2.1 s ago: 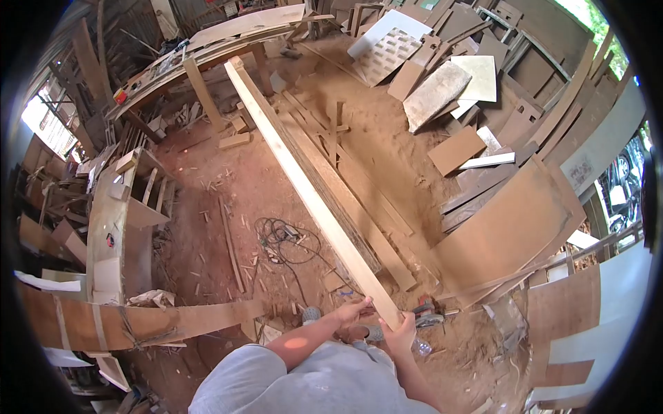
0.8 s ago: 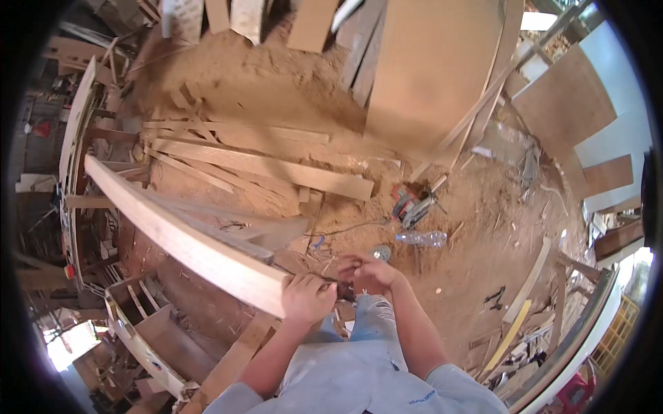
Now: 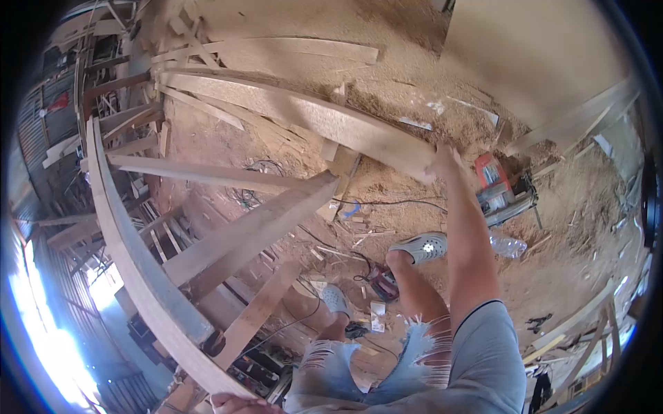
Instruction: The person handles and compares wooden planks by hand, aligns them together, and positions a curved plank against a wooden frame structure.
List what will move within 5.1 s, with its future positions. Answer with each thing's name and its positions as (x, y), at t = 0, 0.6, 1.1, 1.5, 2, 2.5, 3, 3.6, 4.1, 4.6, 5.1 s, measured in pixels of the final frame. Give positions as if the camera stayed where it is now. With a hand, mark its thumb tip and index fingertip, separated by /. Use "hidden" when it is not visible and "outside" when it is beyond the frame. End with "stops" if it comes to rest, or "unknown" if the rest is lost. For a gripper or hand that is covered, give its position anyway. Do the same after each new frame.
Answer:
long pale wooden plank: (126, 264) (92, 305) (85, 241) (139, 152) stops
long pale wooden plank: (295, 109) (65, 245) hidden (28, 255) hidden hidden (28, 173) (57, 162) (61, 183) (62, 175) (44, 204)
left hand: outside/(277, 413) outside (131, 336)/(119, 316) (104, 278)/(91, 247) (107, 288)/(95, 249) (65, 173)/(66, 148) (47, 151)/(49, 140) (62, 151)/(70, 144) (81, 158)/(92, 152) (94, 139)/(104, 122) (55, 173)/(58, 152)
right hand: (429, 170)/(437, 146) (187, 385)/(133, 386) unknown

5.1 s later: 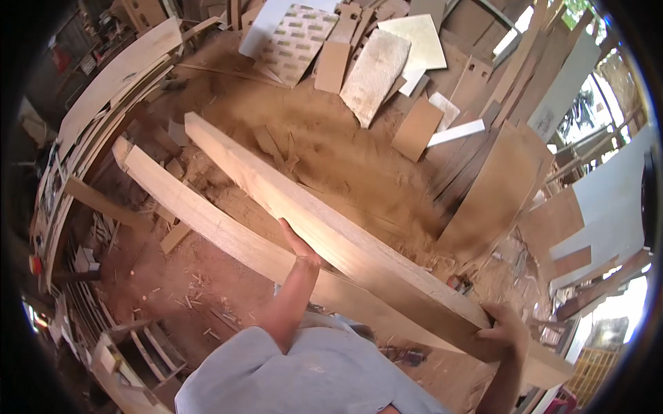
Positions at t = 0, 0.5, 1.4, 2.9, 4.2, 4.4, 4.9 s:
long pale wooden plank: (347, 254) (339, 267) (323, 296) (282, 258) (278, 269) (282, 275) (289, 285)
left hand: (281, 218)/(309, 203) (315, 260)/(333, 246) (314, 292)/(315, 289) (259, 243)/(263, 233) (238, 267)/(254, 230) (232, 268)/(245, 233) (231, 262)/(246, 243)
right hand: (476, 337)/(478, 314) (465, 339)/(463, 334) (432, 337)/(444, 324) (383, 314)/(387, 292) (348, 321)/(359, 289) (335, 320)/(347, 286) (316, 312)/(329, 296)

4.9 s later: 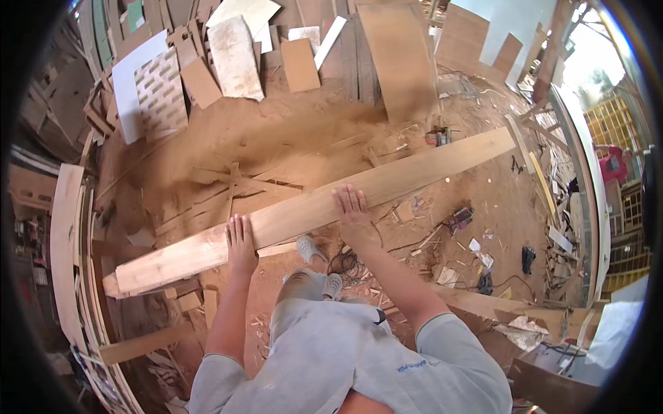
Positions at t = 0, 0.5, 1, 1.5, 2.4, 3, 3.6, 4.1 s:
long pale wooden plank: (302, 214) (293, 217) (268, 227) (262, 215) (237, 226) (261, 207) (303, 197) (352, 184)
left hand: (249, 247)/(244, 217) (247, 247)/(242, 219) (225, 261)/(223, 234) (227, 236)/(214, 221) (248, 272)/(242, 261) (243, 228)/(233, 209) (270, 225)/(252, 202) (274, 233)/(255, 210)
right hand: (342, 215)/(336, 190) (342, 210)/(333, 191) (322, 225)/(312, 205) (311, 206)/(310, 186) (304, 202)/(308, 181) (308, 202)/(308, 178) (311, 206)/(311, 175) (355, 191)/(361, 159)

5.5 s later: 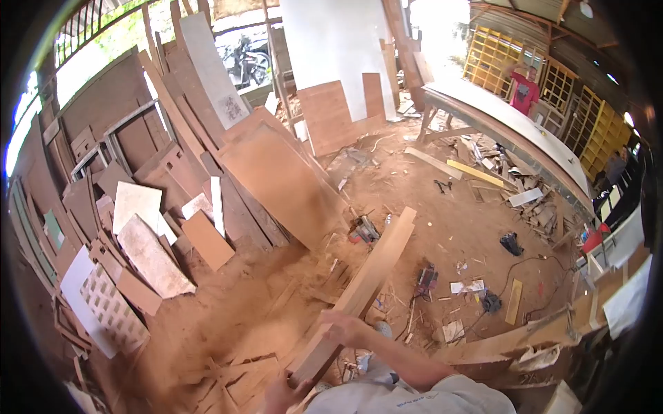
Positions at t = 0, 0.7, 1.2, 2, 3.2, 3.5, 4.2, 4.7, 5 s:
long pale wooden plank: (326, 342) (393, 255) (393, 257) (390, 252) (322, 361) (317, 377) outside outside outside
left hand: (310, 380)/(290, 376) (400, 263)/(384, 246) (397, 255)/(387, 242) (392, 267)/(377, 252) (326, 395)/(308, 369) (318, 410)/(300, 388) outside outside outside
right hand: (323, 333)/(321, 319) (418, 207)/(414, 206) (441, 214)/(437, 213) (414, 211)/(412, 207) (320, 365)/(329, 337) (317, 379)/(324, 353) outside/(288, 405) outside outside

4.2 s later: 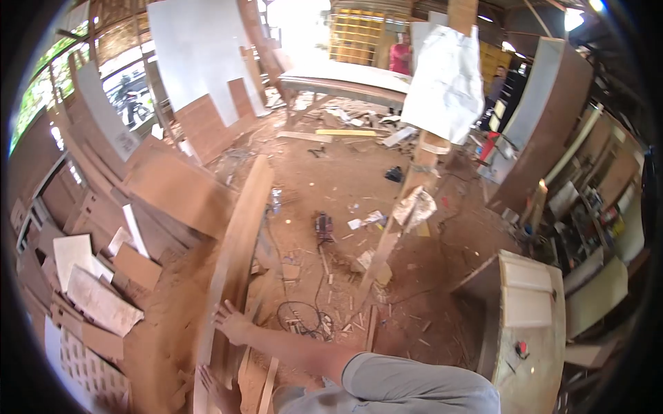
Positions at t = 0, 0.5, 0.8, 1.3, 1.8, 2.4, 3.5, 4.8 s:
long pale wooden plank: (218, 331) (204, 376) (198, 402) outside (191, 411) outside outside outside
left hand: (233, 381)/(204, 367) outside/(196, 400) outside outside outside outside outside outside
right hand: (235, 342)/(213, 321) (209, 361)/(213, 342) (198, 396)/(193, 371) (210, 408)/(190, 398) (201, 405)/(181, 392) (200, 402)/(181, 393) (199, 411)/(178, 397) (200, 404)/(180, 392)

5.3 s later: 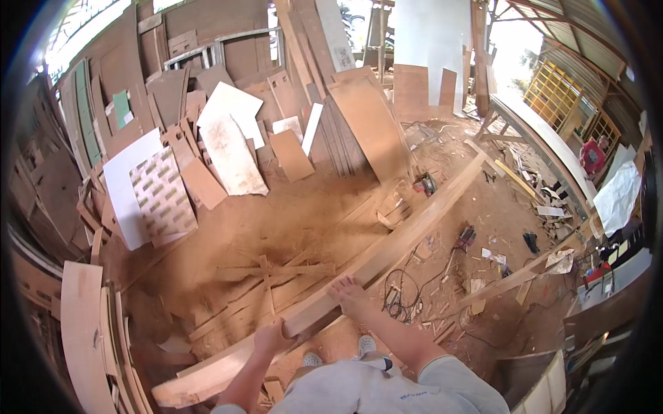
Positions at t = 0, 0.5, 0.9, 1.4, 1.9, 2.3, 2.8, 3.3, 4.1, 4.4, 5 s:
long pale wooden plank: (316, 308) (317, 309) (336, 298) (370, 274) (391, 263) (403, 272) (408, 267) (410, 267) (403, 270) (385, 256) (387, 250)
left hand: (299, 339)/(283, 323) (294, 340)/(283, 318) (294, 342)/(282, 322) (337, 312)/(317, 301) (351, 325)/(332, 319) (349, 340)/(336, 342) (361, 335)/(356, 338) (362, 333)/(357, 339) (365, 334)/(344, 332) (349, 319)/(327, 313) (339, 312)/(326, 302)
right hand: (339, 300)/(330, 292) (342, 298)/(327, 283) (353, 300)/(376, 271) (387, 261)/(400, 255) (419, 250)/(404, 257) (418, 263)/(415, 264) (418, 262)/(414, 267) (420, 264)/(415, 265) (428, 257)/(410, 261) (426, 248)/(433, 247) (440, 199)/(453, 189)

